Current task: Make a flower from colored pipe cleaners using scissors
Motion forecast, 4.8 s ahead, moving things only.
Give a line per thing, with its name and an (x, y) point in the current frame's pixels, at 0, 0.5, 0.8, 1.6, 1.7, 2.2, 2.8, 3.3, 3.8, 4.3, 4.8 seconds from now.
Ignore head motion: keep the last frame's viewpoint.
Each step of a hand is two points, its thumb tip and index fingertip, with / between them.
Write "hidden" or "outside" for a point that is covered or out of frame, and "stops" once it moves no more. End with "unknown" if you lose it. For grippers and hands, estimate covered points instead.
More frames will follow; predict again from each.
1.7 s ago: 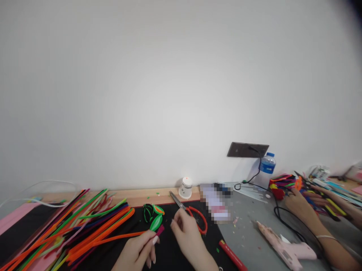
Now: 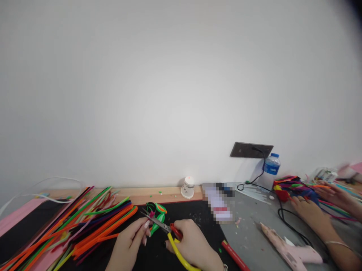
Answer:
scissors with red and yellow handles: (171, 233) (172, 231) (184, 216) stops
magenta pipe cleaner petal: (150, 218) (150, 222) (146, 233) (162, 234) (162, 233) (163, 235) (163, 240) (165, 237) (169, 232) (167, 230) (166, 228)
left hand: (149, 224)/(150, 233) (153, 223)/(154, 229) (151, 220)/(154, 221) (158, 231)/(154, 248) (158, 230)/(153, 248) (161, 235)/(159, 246) (162, 235)/(157, 252) (163, 234)/(160, 254) (164, 237)/(154, 257) (161, 234)/(154, 250) (161, 235)/(157, 242)
right hand: (170, 247)/(178, 242) (176, 236)/(180, 239) (188, 224)/(189, 220) (167, 236)/(168, 249) (168, 235)/(169, 248) (170, 226)/(171, 239) (169, 230)/(168, 240) (168, 226)/(169, 245) (164, 231)/(168, 246) (168, 227)/(171, 237) (173, 227)/(171, 226)

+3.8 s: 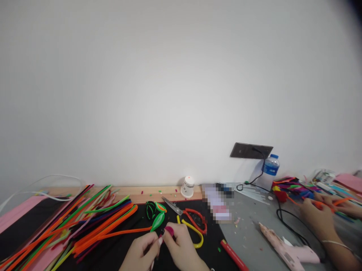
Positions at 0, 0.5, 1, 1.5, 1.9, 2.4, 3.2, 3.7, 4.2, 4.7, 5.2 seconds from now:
magenta pipe cleaner petal: (169, 231) (166, 229) (165, 227) (164, 226) (164, 227) (171, 224) (158, 213) stops
small bunch of orange pipe cleaners: (120, 233) (120, 233) (120, 233) (120, 233) (120, 233) (106, 237) hidden hidden (133, 207) (158, 227) (150, 216)
left hand: (163, 236)/(154, 256) (161, 233)/(154, 248) (161, 234)/(157, 241) (156, 234)/(158, 236) (154, 233)/(154, 243) (144, 228)/(148, 217) (122, 212)/(127, 206) (120, 219)/(122, 221) (127, 212)/(130, 208) (148, 232)/(153, 233) (142, 224)/(147, 218)
right hand: (164, 230)/(167, 245) (168, 226)/(171, 236) (172, 226)/(170, 225) (171, 224)/(170, 225) (169, 226)/(169, 225) (177, 217)/(173, 217) (179, 219)/(175, 210) (179, 220)/(173, 214) (177, 219)/(172, 215) (165, 234)/(165, 237) outside

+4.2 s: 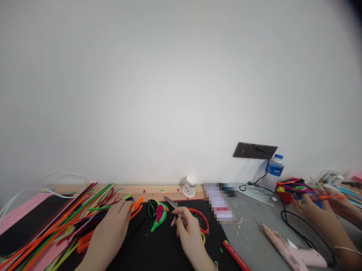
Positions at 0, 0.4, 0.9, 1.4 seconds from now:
small bunch of orange pipe cleaners: (136, 205) (159, 226) (152, 216) (157, 227)
left hand: (130, 211)/(133, 206) (150, 230)/(155, 232) (144, 222)/(150, 217) (151, 227)/(159, 224)
right hand: (179, 218)/(174, 214) (167, 233)/(167, 236) outside/(148, 269) (171, 219)/(167, 220)

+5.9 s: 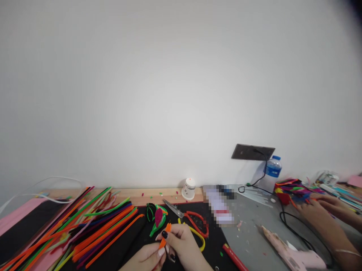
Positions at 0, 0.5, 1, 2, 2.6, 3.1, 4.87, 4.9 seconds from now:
small bunch of orange pipe cleaners: (164, 239) (166, 236) (157, 240) (155, 254) (154, 255) (154, 255) (156, 254) (159, 247)
right hand: (165, 232)/(158, 242) (171, 222)/(164, 228) (159, 244)/(160, 237) (152, 250)/(159, 252) (151, 252)/(160, 258) (151, 254)/(161, 258) (152, 248)/(155, 250) (151, 249)/(155, 250)

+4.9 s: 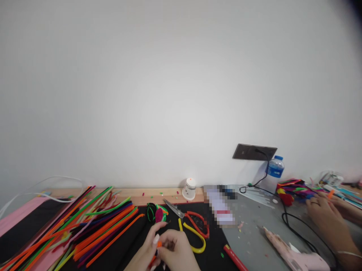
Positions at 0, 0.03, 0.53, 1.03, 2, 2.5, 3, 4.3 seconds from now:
small bunch of orange pipe cleaners: (156, 254) (159, 247) (128, 224) (132, 225) hidden hidden (148, 255) (137, 229)
single orange pipe cleaner: (115, 239) (115, 239) (134, 220) (145, 216) (160, 245) (162, 240) (163, 241) (162, 220)
left hand: (157, 232)/(162, 225) (158, 233)/(163, 225) (128, 226)/(130, 227) (142, 223)/(141, 228) unknown
right hand: (152, 249)/(155, 250) (151, 249)/(155, 250) (168, 223)/(164, 235) (167, 226)/(166, 222) (168, 237)/(167, 243) (168, 226)/(170, 236) (168, 228)/(171, 238) (185, 212)/(185, 220)

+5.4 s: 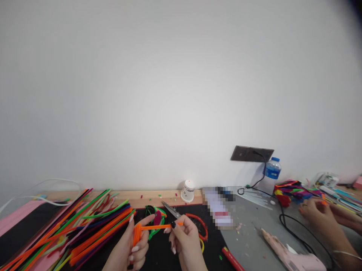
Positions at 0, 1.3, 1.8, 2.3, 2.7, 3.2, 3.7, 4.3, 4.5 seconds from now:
small bunch of orange pipe cleaners: (137, 235) (152, 258) (154, 264) (160, 241) (159, 239) (162, 236) (162, 234) (158, 231) (157, 228)
single orange pipe cleaner: (158, 227) (159, 247) (159, 249) (175, 227) (168, 232) (171, 229) (171, 229) hidden hidden
right hand: (175, 221)/(176, 228) (156, 251)/(160, 250) (152, 254)/(157, 255) (173, 223)/(175, 229) (172, 225)/(175, 229) (174, 222)/(177, 228) (177, 220)/(177, 230) (168, 231)/(170, 237) (159, 246)/(163, 231)

